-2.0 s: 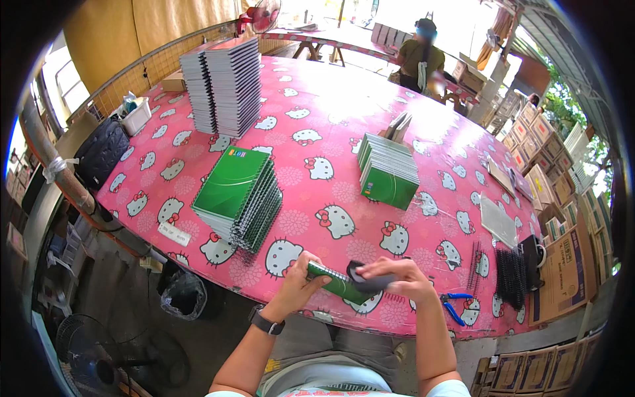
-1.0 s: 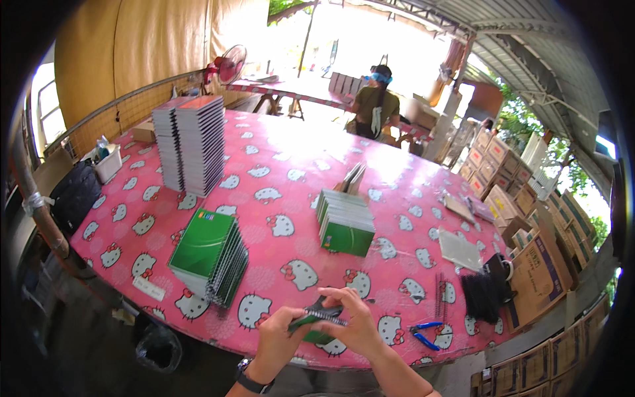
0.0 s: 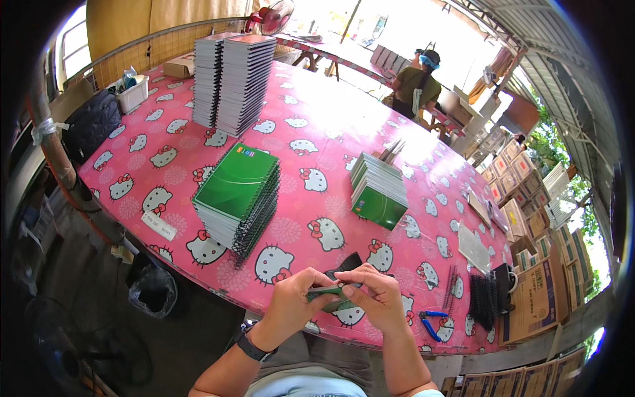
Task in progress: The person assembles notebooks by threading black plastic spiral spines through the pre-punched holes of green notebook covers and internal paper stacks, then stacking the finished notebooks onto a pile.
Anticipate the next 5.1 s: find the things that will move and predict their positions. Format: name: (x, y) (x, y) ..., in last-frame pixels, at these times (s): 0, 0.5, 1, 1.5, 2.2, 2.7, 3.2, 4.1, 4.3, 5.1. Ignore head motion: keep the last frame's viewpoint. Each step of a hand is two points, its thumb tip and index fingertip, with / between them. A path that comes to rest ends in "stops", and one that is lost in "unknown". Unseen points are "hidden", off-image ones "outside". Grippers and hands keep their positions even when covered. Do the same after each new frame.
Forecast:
green notebook: (332, 298) (338, 302) (327, 309) (279, 268) (241, 185) (237, 181) stops
green notebook: (379, 207) (379, 207) (379, 207) (379, 207) (379, 207) (379, 207) (379, 207) (337, 278) (335, 276) (327, 269)
curved black rubber pad: (347, 266) (347, 266) (347, 266) (347, 266) (347, 266) (347, 266) (381, 264) (398, 264) stops
black spiral coil: (335, 286) (343, 296) (317, 297) (269, 238) (219, 165) (221, 154) (215, 164) hidden hidden hidden
left hand: (335, 296)/(327, 283) (332, 304)/(327, 291) (326, 305)/(320, 289) (273, 236)/(258, 174) (206, 183)/(208, 172) (203, 176)/(209, 163) (204, 267)/(198, 260) (332, 280)/(326, 265) (325, 271)/(318, 261) (314, 262)/(306, 255)
right hand: (335, 297)/(341, 280) (328, 304)/(345, 292) (327, 303)/(330, 290) (263, 224)/(260, 190) (276, 152)/(265, 156) (279, 163)/(279, 145) (371, 268)/(377, 260) (366, 271)/(364, 269) (364, 261)/(360, 259) (373, 159)/(387, 162)

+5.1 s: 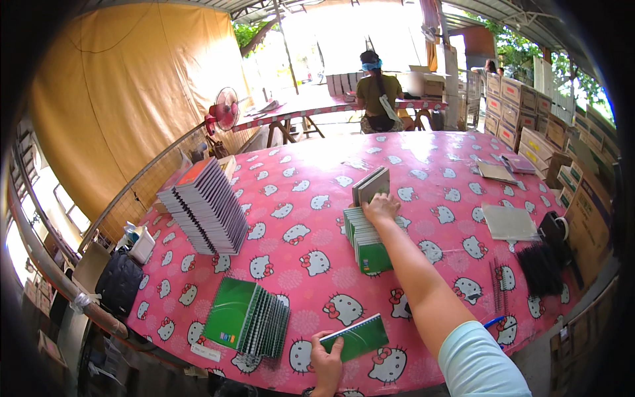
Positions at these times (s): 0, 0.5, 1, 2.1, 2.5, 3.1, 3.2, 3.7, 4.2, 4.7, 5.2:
green notebook: (355, 338) (364, 321) (379, 309) (379, 309) (379, 309) (370, 358) (369, 357) (367, 364) stops
green notebook: (375, 258) (375, 258) (392, 272) (399, 271) (394, 272) stops
row of unbound green notebooks: (365, 236) (369, 238) (378, 249) stops
curved black rubber pad: (408, 308) (408, 308) (408, 308) (408, 308) (423, 303) stops
black spiral coil: hidden hidden hidden hidden hidden (509, 291) (509, 291) (500, 289) (440, 352) (437, 355) (432, 360)
left hand: (340, 337)/(332, 333) (353, 301)/(337, 292) (384, 274)/(357, 261) (388, 277)/(362, 257) (383, 274)/(360, 260) (349, 344)/(349, 350) (360, 349)/(353, 343) (390, 366)/(397, 362) (396, 363)/(398, 357) unknown
right hand: (363, 205)/(378, 198) (360, 206)/(372, 211) (370, 219)/(382, 220) (381, 233)/(385, 209) (421, 300)/(423, 273) (394, 345)/(394, 341) (392, 346)/(392, 341) (495, 274)/(501, 270) (431, 357)/(428, 348) (423, 359)/(422, 355) (418, 367)/(411, 349)

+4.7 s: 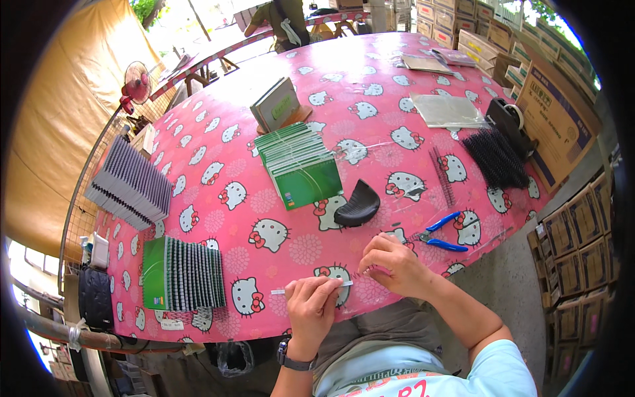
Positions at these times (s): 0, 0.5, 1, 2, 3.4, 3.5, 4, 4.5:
green notebook: (312, 287) (312, 290) (311, 283) (316, 289) (324, 296) (322, 297) (327, 304) (316, 302)
curved black rubber pad: (358, 204) (358, 204) (352, 210) (338, 288) (320, 243) stops
black spiral coil: (377, 270) (371, 277) (383, 290) (357, 297) (292, 293) (301, 295) (303, 306) (282, 311)
right hand: (369, 274)/(363, 271) (364, 286)/(349, 265) (351, 230)/(351, 205) (349, 290)/(338, 273) (310, 289)/(300, 277) (310, 289)/(301, 276) (303, 307)/(306, 290) (303, 300)/(297, 293)

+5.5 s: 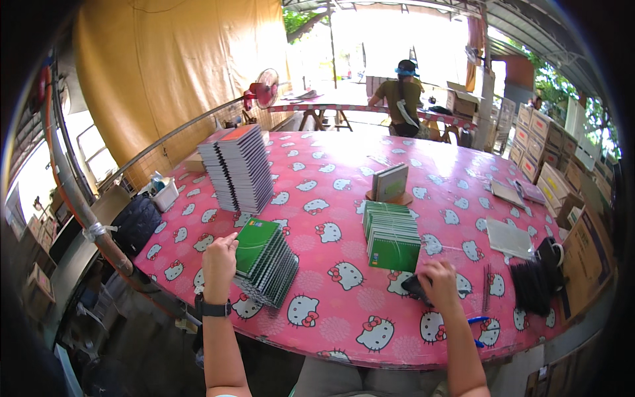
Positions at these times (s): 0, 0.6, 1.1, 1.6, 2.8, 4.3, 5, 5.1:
green notebook: (394, 255) (396, 250) (369, 310) (360, 317) (357, 321) stops
curved black rubber pad: (416, 288) (424, 286) (424, 286) (424, 286) (424, 286) (424, 286) (405, 294) (403, 294)
black spiral coil: hidden hidden (489, 284) (489, 284) (411, 322) (407, 328) (414, 335) (410, 332)
left hand: (235, 241)/(234, 233) (341, 289)/(340, 269) (350, 313)/(348, 299) (371, 323)/(381, 311) (375, 329)/(382, 321) (380, 332)/(384, 323) (389, 338)/(387, 329) (388, 338)/(387, 328)
right hand: (421, 279)/(421, 273) (406, 245)/(411, 236) (389, 307)/(394, 301) (390, 305)/(387, 303) (408, 330)/(404, 320) (400, 334)/(394, 319) (402, 313)/(406, 284) (399, 313)/(403, 287)

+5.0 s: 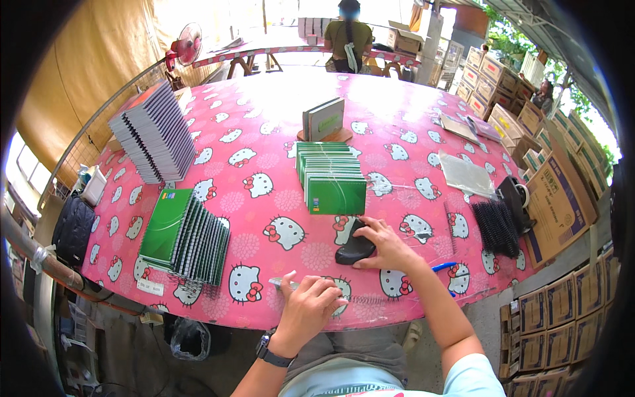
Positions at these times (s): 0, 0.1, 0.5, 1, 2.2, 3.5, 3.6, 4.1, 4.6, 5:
green notebook: (308, 292) (308, 291) (303, 291) (307, 292) (327, 296) (134, 231) (156, 229) (166, 233) (162, 228) (162, 228)
curved black rubber pad: (355, 246) (353, 246) (356, 287) (345, 275) (362, 255) (372, 249) stops
black spiral coil: (373, 300) (368, 297) (366, 307) (322, 296) (335, 287) (118, 218) (139, 228) (154, 219) (147, 230) hidden
left hand: (346, 302)/(341, 292) (344, 302)/(340, 291) (327, 305)/(319, 296) (328, 302)/(309, 264) (318, 291)/(310, 282) (126, 241)/(118, 235) (144, 241)/(133, 236) (140, 244)/(146, 228) (127, 265)/(111, 252) (225, 312)/(196, 304)
right hand: (356, 267)/(354, 234) (352, 268)/(351, 237) (364, 300)/(351, 287) (347, 296)/(342, 280) (360, 276)/(359, 252) (210, 185)/(213, 159) (195, 185)/(197, 171) (191, 188)/(190, 184) (246, 195)/(243, 178) (352, 176)/(355, 168)

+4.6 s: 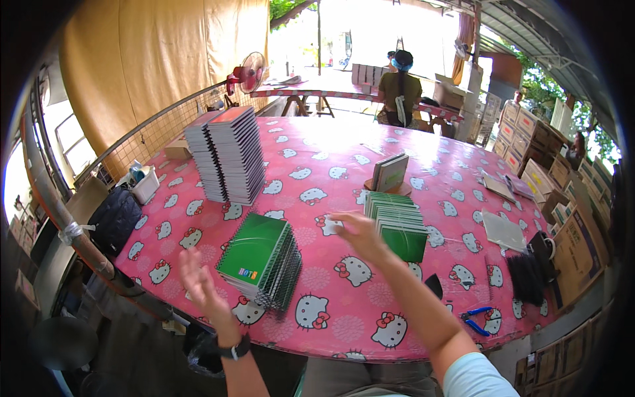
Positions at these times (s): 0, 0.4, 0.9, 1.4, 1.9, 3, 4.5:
green notebook: (405, 244) (411, 235) (382, 323) (389, 323) (390, 321) (389, 327) (390, 328)
curved black rubber pad: (434, 287) (434, 287) (434, 287) (434, 287) (434, 287) (427, 295) (402, 308)
black spiral coil: (488, 278) (488, 278) (488, 278) (492, 269) (430, 318) (419, 343) (411, 326)
left hand: (201, 270)/(182, 253) (318, 330)/(292, 320) (372, 331)/(368, 317) (391, 330)/(403, 324) (399, 327)/(404, 320) (411, 338)/(408, 322) (374, 322)/(371, 313)
right hand: (333, 230)/(330, 214) (419, 227)/(423, 220) (403, 315)/(400, 311) (488, 263)/(492, 260) (434, 322)/(430, 313) (424, 309)/(429, 295) (407, 313)/(404, 303)

